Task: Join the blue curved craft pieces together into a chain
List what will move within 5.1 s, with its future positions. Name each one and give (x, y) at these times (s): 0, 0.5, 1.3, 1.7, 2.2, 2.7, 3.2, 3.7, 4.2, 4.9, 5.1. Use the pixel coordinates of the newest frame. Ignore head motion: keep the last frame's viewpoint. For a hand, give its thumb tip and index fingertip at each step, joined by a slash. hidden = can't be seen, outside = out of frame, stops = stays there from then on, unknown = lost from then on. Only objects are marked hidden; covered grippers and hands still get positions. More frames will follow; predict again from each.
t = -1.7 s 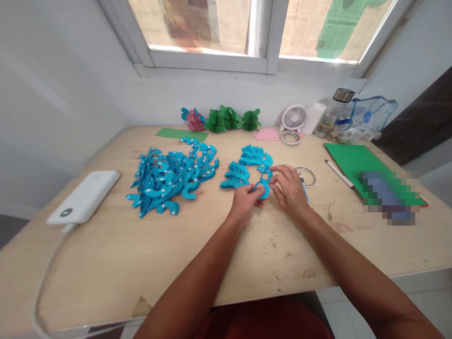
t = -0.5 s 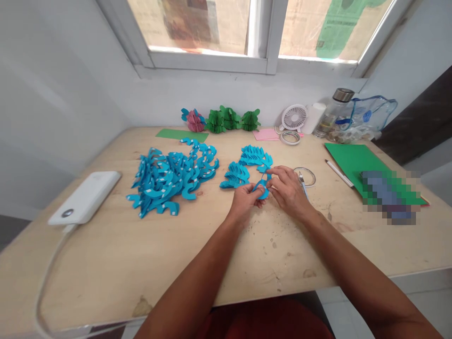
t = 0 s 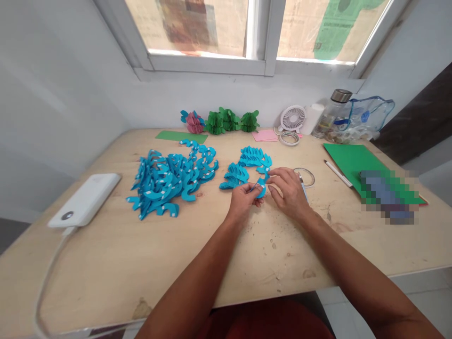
blue curved paper piece: (261, 187) (268, 185) (271, 186) (266, 186) hidden hidden hidden hidden hidden hidden hidden
blue curved paper piece: hidden hidden hidden hidden hidden hidden (250, 179) (265, 189) (260, 189) stops
left hand: (266, 186)/(262, 191) (273, 194)/(268, 194) (271, 193)/(268, 195) (260, 186)/(263, 184) (145, 196)/(144, 189) (245, 193)/(245, 187) (252, 191)/(252, 188) (262, 193)/(258, 181) (259, 191)/(256, 192) (259, 192)/(257, 194) (260, 192)/(258, 195)
right hand: (272, 187)/(267, 186) (271, 183)/(275, 191) (275, 180)/(274, 186) (278, 178)/(276, 181) (287, 175)/(283, 176) (286, 177)/(282, 177) (281, 180)/(276, 179) (267, 191)/(268, 199) (291, 173)/(285, 176) (303, 179)/(300, 181) (301, 179)/(299, 182)

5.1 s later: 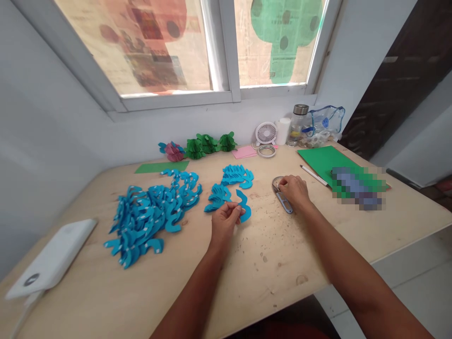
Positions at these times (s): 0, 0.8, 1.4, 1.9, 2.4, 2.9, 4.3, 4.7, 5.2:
blue curved paper piece: (243, 205) (243, 206) (243, 205) (243, 206) (243, 204) (247, 206) (246, 219) stops
left hand: (242, 207)/(242, 210) (243, 208)/(242, 211) (242, 207)/(242, 210) (243, 208)/(242, 209) (242, 206)/(241, 208) (246, 208)/(246, 212) (247, 213)/(246, 216) stops
right hand: (282, 186)/(281, 189) (279, 184)/(279, 184) (280, 183)/(280, 183) (282, 181)/(282, 183) (275, 176)/(277, 179) (256, 196)/(251, 198) (250, 207)/(251, 210) stops

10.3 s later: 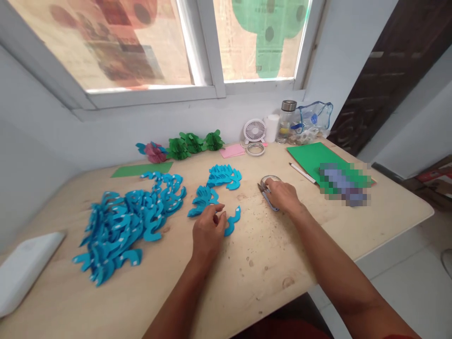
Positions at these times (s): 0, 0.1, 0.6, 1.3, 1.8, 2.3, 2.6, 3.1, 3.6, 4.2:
small thread snips: (267, 197) (268, 193) (289, 170) (278, 170) (278, 170) (283, 168) (275, 167) (270, 179) stops
thin white tape roll: (270, 183) (270, 183) (272, 185) (255, 183) (250, 185) (250, 185) (249, 181) (258, 182) (258, 187) (258, 187)
left hand: (225, 214)/(225, 209) (225, 214)/(226, 210) (270, 199)/(272, 195) (260, 194)/(261, 195) (255, 194)/(254, 184) (251, 195)/(254, 179) (247, 192)/(247, 177) (252, 194)/(254, 178) stops
right hand: (270, 192)/(266, 188) (271, 190)/(267, 185) (286, 168)/(286, 165) (265, 176)/(264, 176) (265, 178)/(269, 178) (269, 174)/(270, 171) (273, 167)/(267, 169) (267, 172)/(261, 188) (268, 173)/(264, 189) (267, 174)/(269, 189)

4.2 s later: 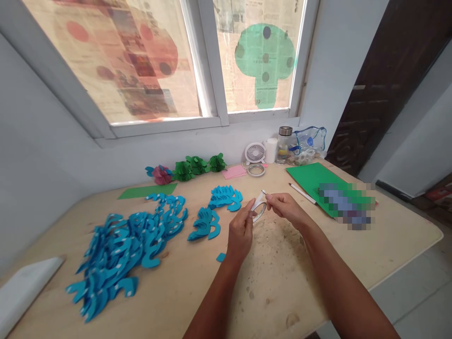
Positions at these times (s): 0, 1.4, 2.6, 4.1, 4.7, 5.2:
left hand: (250, 215)/(254, 200) (253, 216)/(256, 201) (250, 215)/(252, 201) (254, 217)/(256, 204) (255, 216)/(258, 205) (256, 216)/(259, 208)
right hand: (266, 195)/(269, 211) (264, 199)/(270, 210) (259, 202)/(269, 210) (256, 207)/(264, 214) stops

